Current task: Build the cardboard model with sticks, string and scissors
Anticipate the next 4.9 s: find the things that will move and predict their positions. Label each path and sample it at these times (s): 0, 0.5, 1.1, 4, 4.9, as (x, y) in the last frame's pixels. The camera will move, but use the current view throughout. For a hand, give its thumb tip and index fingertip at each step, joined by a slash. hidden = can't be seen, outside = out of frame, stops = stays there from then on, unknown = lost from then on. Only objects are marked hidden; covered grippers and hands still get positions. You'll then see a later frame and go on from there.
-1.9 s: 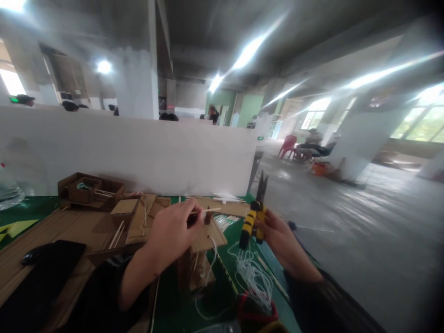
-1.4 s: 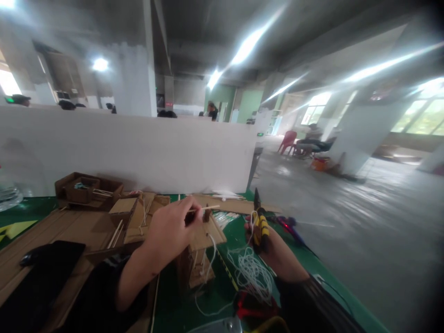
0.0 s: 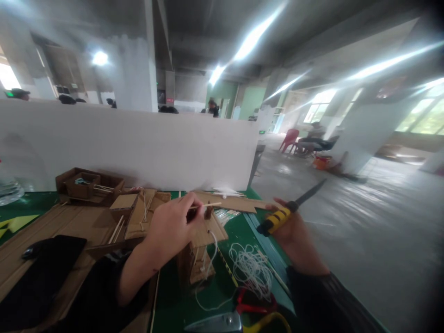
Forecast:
yellow and black pliers: (287, 211) (256, 219) (268, 212) (238, 231) (258, 256)
thin wooden stick: (208, 206) (207, 205) (210, 200) (238, 242) (255, 260)
left hand: (201, 207)/(200, 210) (201, 207)/(199, 210) (199, 204)/(200, 206) (210, 247)/(223, 252) (234, 269)/(241, 281)
right hand: (284, 204)/(276, 200) (263, 214)/(250, 222) (254, 219)/(247, 214) (217, 233)/(222, 201) (240, 254)/(243, 254)

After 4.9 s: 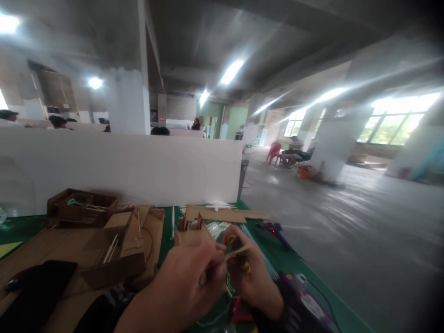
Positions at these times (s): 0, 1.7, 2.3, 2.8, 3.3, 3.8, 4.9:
yellow and black pliers: (238, 254) (255, 304) (230, 315) (233, 324) (234, 326) (231, 326) (226, 331)
thin wooden stick: (232, 254) (231, 297) (220, 314) hidden hidden hidden hidden
left hand: (217, 263)/(222, 271) (229, 317)/(223, 288) (208, 308)/(211, 318) (210, 316)/(215, 324) (199, 319)/(209, 317) (198, 322)/(206, 320) (200, 315)/(202, 319)
right hand: (224, 254)/(227, 255) outside/(235, 319) outside/(208, 321) outside outside outside outside

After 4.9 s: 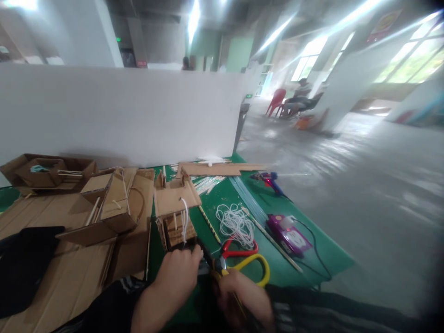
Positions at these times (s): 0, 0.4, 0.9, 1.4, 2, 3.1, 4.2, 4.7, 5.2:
yellow and black pliers: (216, 272) (223, 269) (233, 205) (220, 202) (217, 205) (220, 206) (218, 206) (224, 201) (232, 190)
short cut piece of stick: hidden hidden (208, 246) (208, 246) (208, 246) (207, 235) hidden hidden hidden
left hand: (193, 257)/(196, 258) (192, 257)/(193, 259) (197, 259)/(199, 263) (198, 255)/(203, 264) (198, 255)/(204, 258) (201, 262)/(202, 258) (197, 266)/(205, 263) (201, 261)/(207, 266) (200, 261)/(206, 260)
right hand: (219, 295)/(220, 300) (235, 299)/(220, 291) (242, 219)/(239, 212) (224, 211)/(225, 205) (223, 208)/(223, 205) (208, 235)/(210, 240) (221, 212)/(227, 209) (226, 209)/(229, 203) (228, 194)/(234, 196)

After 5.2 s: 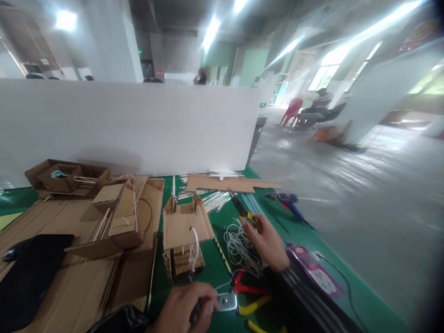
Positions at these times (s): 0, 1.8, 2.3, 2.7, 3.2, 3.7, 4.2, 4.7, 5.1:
yellow and black pliers: (246, 215) hidden (255, 305) (256, 310) (258, 317) (252, 309) (249, 308) (249, 307) (248, 311)
left hand: (209, 303)/(216, 303) (241, 315)/(249, 310) (240, 320)/(246, 322) (235, 325)/(248, 332) outside (234, 322)/(245, 326) (237, 323)/(241, 328) (233, 331)/outside (235, 328)/outside

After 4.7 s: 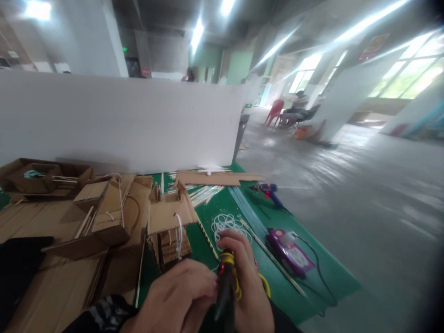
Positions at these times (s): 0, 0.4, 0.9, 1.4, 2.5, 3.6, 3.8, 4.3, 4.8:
yellow and black pliers: (227, 276) (226, 279) (228, 280) (244, 247) (231, 202) (222, 205) (221, 207) (219, 208) (225, 203)
short cut piece of stick: hidden hidden hidden (214, 282) (205, 260) hidden hidden hidden hidden
left hand: (212, 296)/(218, 296) (213, 291)/(220, 299) (212, 289)/(222, 298) (205, 276)/(211, 275) (202, 257)/(205, 253) (220, 295)/(220, 292) (220, 296)/(222, 291) (218, 286)/(218, 287) (210, 276)/(212, 285)
right hand: (221, 276)/(218, 247) (219, 273)/(216, 250) (223, 272)/(221, 265) (238, 255)/(227, 238) (237, 210)/(231, 206) (221, 208)/(229, 209) (220, 209)/(229, 210) (216, 211)/(228, 208) (224, 205)/(229, 205)

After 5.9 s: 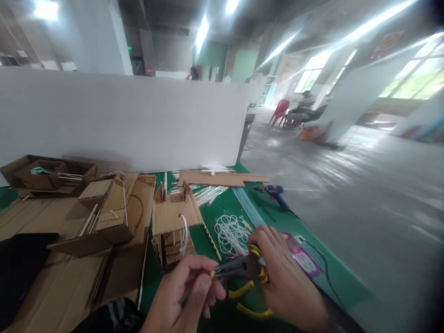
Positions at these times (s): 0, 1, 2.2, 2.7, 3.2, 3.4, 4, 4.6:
yellow and black pliers: (247, 266) (246, 264) (220, 207) (220, 214) stops
short white string on the model: (186, 236) (186, 236) (186, 236) (186, 236) (190, 241) (187, 244) (178, 194) (180, 187)
left hand: (208, 271)/(216, 269) (211, 265)/(215, 268) (221, 290)/(228, 298) (226, 309)/(231, 319) (184, 293)/(195, 280) (164, 237)/(159, 200) (172, 225)/(161, 179) (171, 228)/(162, 180)
right hand: (260, 268)/(250, 254) (264, 265)/(251, 257) (220, 213)/(228, 209) (213, 216)/(213, 218) (193, 262)/(197, 266) (198, 267)/(206, 265) (192, 165)/(191, 164) (182, 157)/(181, 156)

